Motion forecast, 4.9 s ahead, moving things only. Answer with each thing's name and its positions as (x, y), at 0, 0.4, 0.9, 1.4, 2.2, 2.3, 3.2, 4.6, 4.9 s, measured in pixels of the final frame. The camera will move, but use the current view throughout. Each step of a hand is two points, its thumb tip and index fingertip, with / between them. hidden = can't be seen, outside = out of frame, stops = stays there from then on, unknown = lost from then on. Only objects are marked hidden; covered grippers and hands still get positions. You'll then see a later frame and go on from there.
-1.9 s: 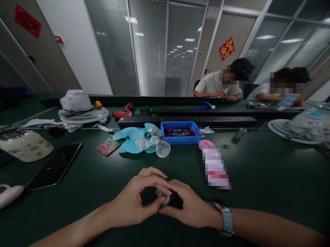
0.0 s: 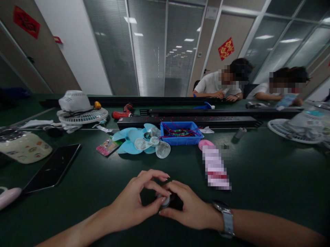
left hand: (162, 199)/(169, 191) (164, 200)/(168, 175) (165, 201)/(167, 169) (165, 199)/(168, 169) (167, 198)/(166, 167) (166, 198)/(165, 171) (146, 175)/(145, 164) (164, 199)/(172, 199) (167, 197)/(165, 200)

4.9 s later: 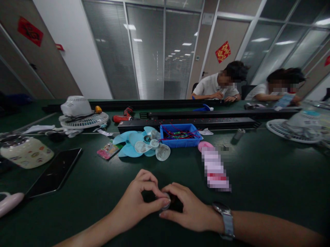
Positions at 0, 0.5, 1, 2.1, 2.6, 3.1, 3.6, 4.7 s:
left hand: (168, 199)/(165, 202) (163, 203)/(171, 200) (164, 201)/(165, 200) (166, 205)/(173, 199) (166, 206)/(165, 199) (167, 208)/(168, 201) (166, 206)/(170, 198) (166, 206)/(162, 200)

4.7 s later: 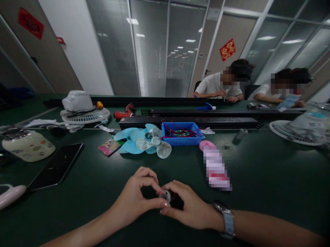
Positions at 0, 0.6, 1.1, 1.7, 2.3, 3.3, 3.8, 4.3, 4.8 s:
left hand: (167, 203)/(163, 197) (167, 203)/(166, 197) (168, 204)/(169, 198) (167, 203)/(171, 197) (167, 203)/(171, 196) (148, 182)/(148, 179) (152, 182)/(152, 177) (166, 195)/(171, 194) (164, 197)/(170, 195)
right hand: (161, 215)/(160, 197) (161, 215)/(161, 198) (161, 215)/(161, 198) (161, 217)/(161, 199) (161, 217)/(162, 198) (162, 218)/(158, 194) (160, 222)/(159, 195) stops

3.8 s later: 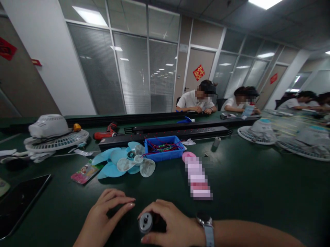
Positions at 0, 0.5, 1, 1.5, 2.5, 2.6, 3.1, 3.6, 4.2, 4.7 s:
left hand: (133, 205)/(134, 200) (147, 217)/(152, 214) (145, 220)/(150, 216) unknown
right hand: outside/(141, 219) outside/(145, 220) outside/(144, 220) (141, 246)/(149, 222) (142, 246)/(144, 226) (142, 246)/(144, 224) (143, 244)/(144, 222) (142, 246)/(145, 224) (144, 243)/(144, 221) (144, 241)/(142, 220)

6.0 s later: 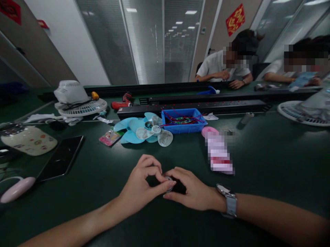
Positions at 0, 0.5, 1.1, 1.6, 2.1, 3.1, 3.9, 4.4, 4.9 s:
left hand: (171, 182)/(166, 186) (171, 186)/(171, 184) (170, 187)/(176, 186) (167, 185)/(174, 182) (168, 186)/(172, 184) (170, 184)/(171, 184) (148, 171)/(147, 167) (147, 170)/(148, 166) (169, 181)/(170, 181)

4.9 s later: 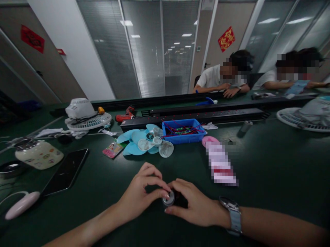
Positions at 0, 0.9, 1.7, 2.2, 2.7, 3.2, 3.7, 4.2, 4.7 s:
left hand: (170, 193)/(172, 193) (170, 198)/(173, 195) (170, 199)/(173, 196) (173, 195)/(166, 199) (171, 199)/(172, 197) (172, 197)/(169, 200) (171, 197)/(172, 198) (171, 199)/(176, 197) (172, 196)/(167, 201)

